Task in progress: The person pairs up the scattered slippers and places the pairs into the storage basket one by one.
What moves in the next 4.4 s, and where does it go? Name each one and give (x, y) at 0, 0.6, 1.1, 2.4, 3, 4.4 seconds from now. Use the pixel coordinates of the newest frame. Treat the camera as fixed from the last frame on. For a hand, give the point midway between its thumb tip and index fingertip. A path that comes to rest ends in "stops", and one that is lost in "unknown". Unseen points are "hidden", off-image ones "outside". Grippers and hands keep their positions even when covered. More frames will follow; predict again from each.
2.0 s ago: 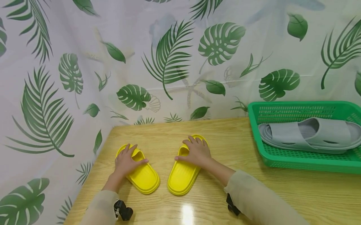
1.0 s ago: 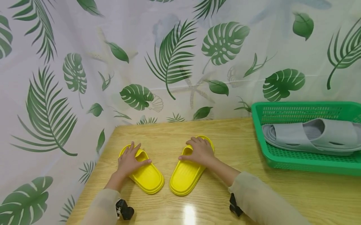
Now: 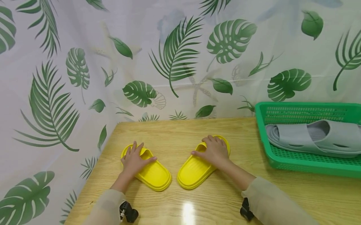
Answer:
yellow slipper: (147, 168) (150, 167) (153, 167) stops
yellow slipper: (204, 163) (207, 162) (213, 162) (217, 162) (217, 161) (222, 163)
left hand: (158, 147) (160, 146) (162, 146) (163, 152) (160, 156) (163, 160)
right hand: (202, 144) (206, 143) (211, 143) (215, 143) (220, 153) (224, 158)

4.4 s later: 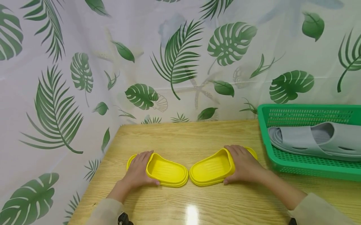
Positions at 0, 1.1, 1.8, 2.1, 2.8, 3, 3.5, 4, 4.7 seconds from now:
yellow slipper: (223, 166) (227, 168) (228, 169) (228, 169) (227, 168) (227, 169) (228, 169) (228, 168) (225, 158)
left hand: (165, 162) (166, 164) (163, 167) (163, 167) (162, 168) (163, 168) (163, 167) (163, 166) (156, 163)
right hand: (225, 160) (228, 163) (232, 164) (232, 163) (231, 163) (233, 164) (232, 163) (231, 162) (229, 155)

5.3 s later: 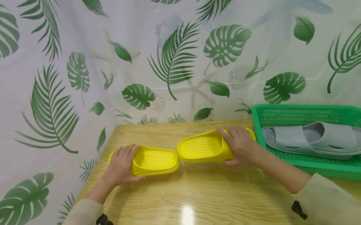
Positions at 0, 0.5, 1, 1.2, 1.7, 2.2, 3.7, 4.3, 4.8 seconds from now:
yellow slipper: (144, 161) (146, 155) (149, 153) (150, 151) (156, 149) (164, 147) (182, 143) (187, 141) (192, 141)
yellow slipper: (217, 146) (223, 140) (233, 139) (237, 139) (250, 141) (259, 141) (258, 136) (254, 135) (252, 134)
left hand: (151, 157) (152, 152) (154, 150) (156, 149) (160, 148) (168, 145) (187, 140) (192, 139) (196, 139)
right hand: (222, 144) (228, 138) (237, 136) (241, 136) (253, 139) (262, 139) (261, 135) (257, 134) (254, 133)

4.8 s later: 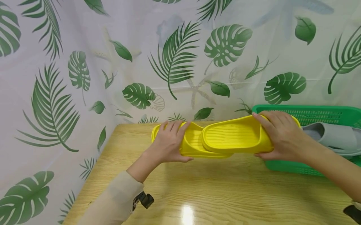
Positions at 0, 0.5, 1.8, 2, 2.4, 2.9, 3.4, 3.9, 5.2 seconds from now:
yellow slipper: (192, 141) (195, 141) (199, 146) (199, 146) (198, 147) (197, 148) (197, 150) (197, 150) (196, 156)
yellow slipper: (252, 134) (250, 134) (242, 135) (241, 136) (238, 137) (236, 139) (236, 142) (237, 144) (234, 150)
left hand: (196, 139) (200, 138) (205, 139) (205, 139) (206, 139) (204, 141) (205, 142) (207, 145) (196, 154)
right hand: (254, 133) (251, 134) (245, 135) (244, 136) (239, 137) (242, 146) (243, 144) (243, 145) (247, 152)

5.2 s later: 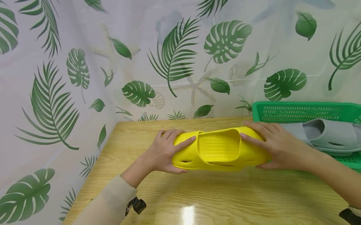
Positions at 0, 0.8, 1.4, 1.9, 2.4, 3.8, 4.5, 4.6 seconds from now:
yellow slipper: (196, 154) (198, 154) (199, 154) (199, 155) (200, 157) (203, 159) (207, 152) (207, 151)
yellow slipper: (234, 147) (236, 148) (237, 149) (237, 149) (237, 152) (231, 154) (235, 147) (235, 146)
left hand: (196, 152) (200, 152) (200, 155) (200, 156) (199, 159) (204, 161) (206, 154) (207, 154)
right hand: (247, 149) (248, 151) (248, 153) (250, 153) (250, 156) (240, 156) (241, 150) (241, 149)

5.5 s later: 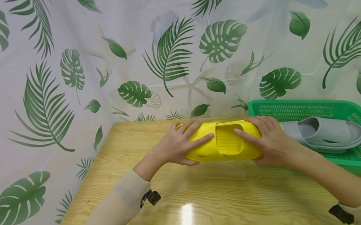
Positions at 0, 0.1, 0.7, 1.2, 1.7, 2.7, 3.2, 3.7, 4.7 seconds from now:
yellow slipper: (212, 144) (213, 143) (222, 139) (230, 135) (237, 132) (256, 126) (266, 124) (279, 123) (300, 117)
yellow slipper: (239, 139) (240, 138) (249, 135) (259, 131) (267, 127) (287, 122) (300, 119) (317, 119) (341, 115)
left hand: (210, 147) (211, 146) (219, 143) (228, 139) (234, 135) (250, 131) (260, 129) (269, 129) (278, 157)
right hand: (244, 143) (246, 143) (250, 138) (259, 132) (265, 128) (283, 123) (295, 121) (309, 120) (336, 114)

